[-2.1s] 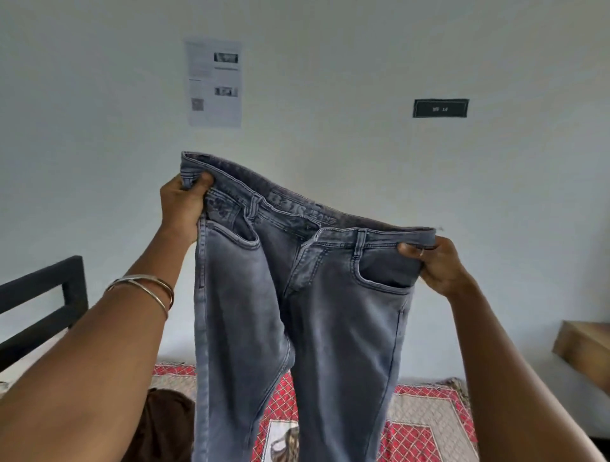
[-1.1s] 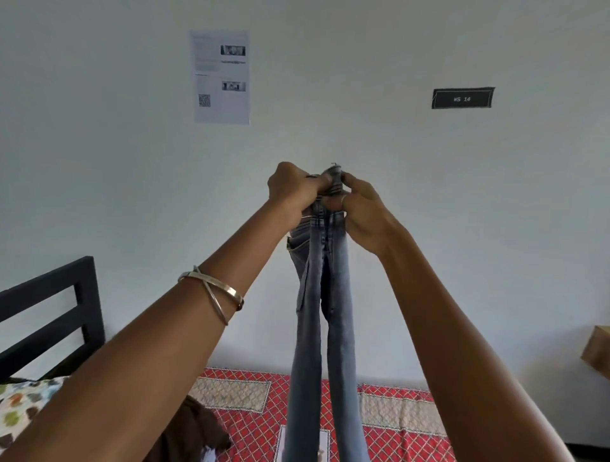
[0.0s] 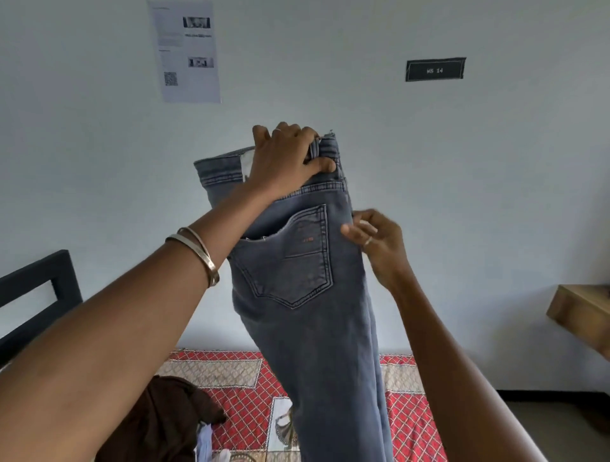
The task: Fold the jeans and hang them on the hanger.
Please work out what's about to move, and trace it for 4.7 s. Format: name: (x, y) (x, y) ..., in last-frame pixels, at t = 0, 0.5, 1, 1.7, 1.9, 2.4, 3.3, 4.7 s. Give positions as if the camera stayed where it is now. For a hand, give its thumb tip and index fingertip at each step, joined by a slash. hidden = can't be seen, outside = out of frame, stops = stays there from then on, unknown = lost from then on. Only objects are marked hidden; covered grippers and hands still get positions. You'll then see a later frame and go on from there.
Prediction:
grey-blue jeans: (313, 310) (294, 292) (352, 284) outside outside outside outside outside
left hand: (337, 160)/(313, 137) (325, 134)/(303, 116) (256, 201)/(251, 189) outside outside outside outside outside
right hand: (343, 228)/(351, 224) (339, 310)/(336, 317) (411, 282)/(409, 273) outside outside outside outside outside

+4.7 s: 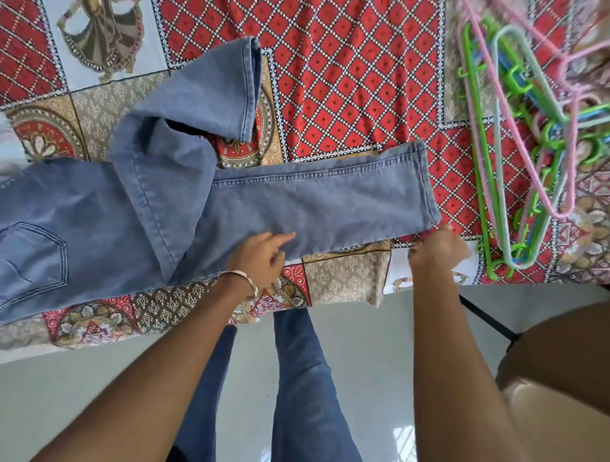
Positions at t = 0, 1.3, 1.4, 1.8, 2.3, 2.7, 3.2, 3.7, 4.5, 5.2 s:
grey-blue jeans: (186, 214) (171, 224) (163, 226) (190, 222) (202, 223) (200, 221) (199, 223) (153, 234) outside (41, 259)
left hand: (280, 249)/(292, 225) (256, 261)/(265, 218) (251, 251)/(259, 225) (258, 243)/(240, 234) (257, 271)/(268, 236) (262, 266)/(295, 227) (274, 282)/(274, 232) (142, 240)/(148, 233) outside outside
right hand: (441, 227)/(439, 228) (323, 174)/(311, 167) (353, 162)/(337, 159) (434, 193)/(404, 183) (411, 207)/(406, 215) (350, 222)/(358, 222) (311, 228)/(323, 229) (255, 223)/(276, 199) (89, 262)/(108, 230) (137, 219)/(172, 218)

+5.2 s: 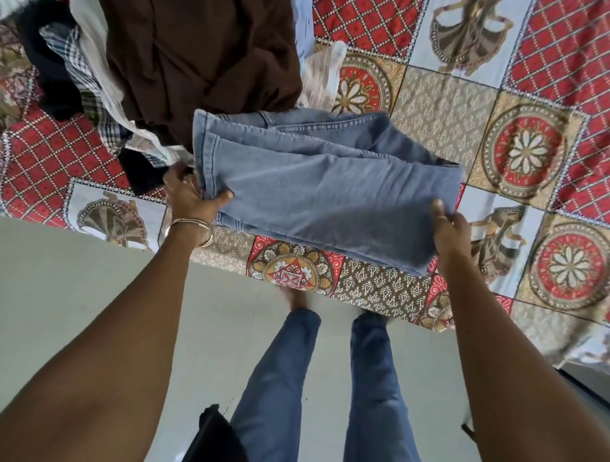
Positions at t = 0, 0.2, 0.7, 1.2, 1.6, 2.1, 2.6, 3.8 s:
grey-blue jeans: (324, 191) (321, 195) (516, 230) (522, 239) (528, 239) (523, 235) (525, 231) (531, 241)
left hand: (233, 197)/(203, 175) (238, 209)/(215, 183) (396, 211)/(381, 204) (447, 199)/(409, 180) (466, 198)/(437, 168) (454, 213)/(429, 191) (446, 200)/(416, 169) (481, 200)/(468, 183)
right hand: (432, 202)/(436, 213) (408, 211)/(423, 214) outside (579, 267)/outside (581, 243)/(589, 237) (562, 246)/(607, 222) (555, 274)/(607, 273) (587, 342)/(580, 331)

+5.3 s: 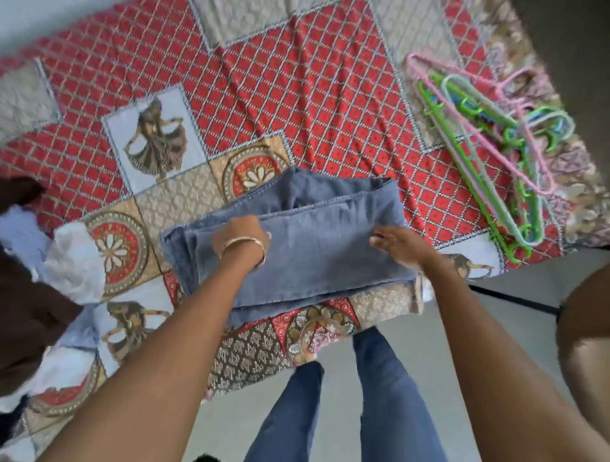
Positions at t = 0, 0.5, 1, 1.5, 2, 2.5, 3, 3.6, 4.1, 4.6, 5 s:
grey-blue jeans: (295, 248) (295, 248) (295, 248) (295, 248) (295, 248) (303, 237) (271, 236) (262, 239) (271, 234) (263, 235) (239, 242)
pink plastic hanger: (491, 119) (491, 119) (519, 102) (350, 180) (298, 226) (284, 234) (276, 230) (331, 230) (337, 223) (339, 222) (323, 227)
left hand: (268, 231)/(248, 226) (361, 191)/(361, 182) (390, 152)/(396, 143) (396, 176)/(360, 146) (284, 236)/(285, 234) (263, 253)/(262, 248) (266, 250)/(260, 245) (285, 231)/(269, 234) (299, 208)/(297, 233) (244, 212)/(244, 246) (188, 241)/(192, 260)
right hand: (370, 240)/(372, 226) (569, 177)/(577, 187) (579, 161)/(567, 163) (421, 253)/(417, 250) (392, 272)/(405, 253) (404, 257)/(410, 250) (306, 293)/(284, 258) (359, 238)/(347, 240) (424, 187)/(382, 200) (369, 208)/(374, 215) (345, 204)/(352, 210)

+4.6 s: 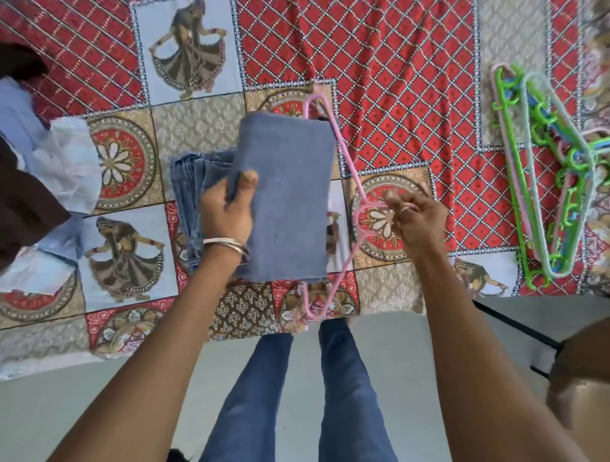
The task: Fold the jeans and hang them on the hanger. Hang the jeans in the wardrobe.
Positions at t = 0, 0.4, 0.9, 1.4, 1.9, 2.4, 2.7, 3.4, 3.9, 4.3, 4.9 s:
grey-blue jeans: (267, 198) (238, 200) (230, 200) (235, 200) (235, 214) hidden hidden hidden hidden hidden hidden
pink plastic hanger: (348, 205) (319, 206) (316, 202) (325, 203) (278, 159) hidden hidden hidden hidden hidden hidden
left hand: (254, 166)/(244, 205) (181, 185)/(181, 208) (169, 191)/(140, 171) (232, 231)/(215, 180) (195, 195)/(184, 182) unknown
right hand: (387, 196)/(390, 206) (361, 186)/(368, 194) (364, 209)/(364, 221) (337, 231)/(333, 229) (301, 197)/(294, 189) unknown

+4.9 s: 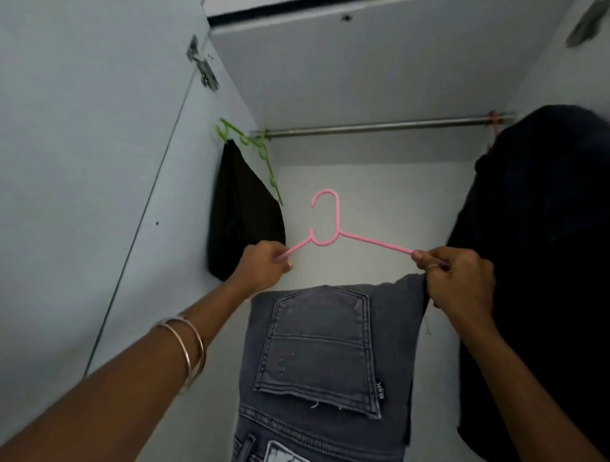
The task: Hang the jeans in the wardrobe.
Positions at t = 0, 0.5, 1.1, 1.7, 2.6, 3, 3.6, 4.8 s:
grey-blue jeans: (329, 371) (330, 227) (279, 205) (270, 200) (281, 181) (281, 181) hidden hidden
pink plastic hanger: (329, 250) (323, 152) (275, 146) (263, 125) (287, 122) (287, 122) hidden hidden
black trousers on a green hanger: (245, 210) (243, 219) (231, 203) (228, 205) (236, 181) (236, 181) hidden hidden
left hand: (290, 267)/(291, 263) (255, 162)/(246, 147) (235, 130)/(223, 105) (234, 143)/(230, 128) (218, 235)/(228, 202) unknown
right hand: (418, 252)/(419, 268) (360, 131)/(365, 125) (290, 132)/(291, 129) (252, 112)/(263, 121) (282, 218)/(284, 202) outside unknown

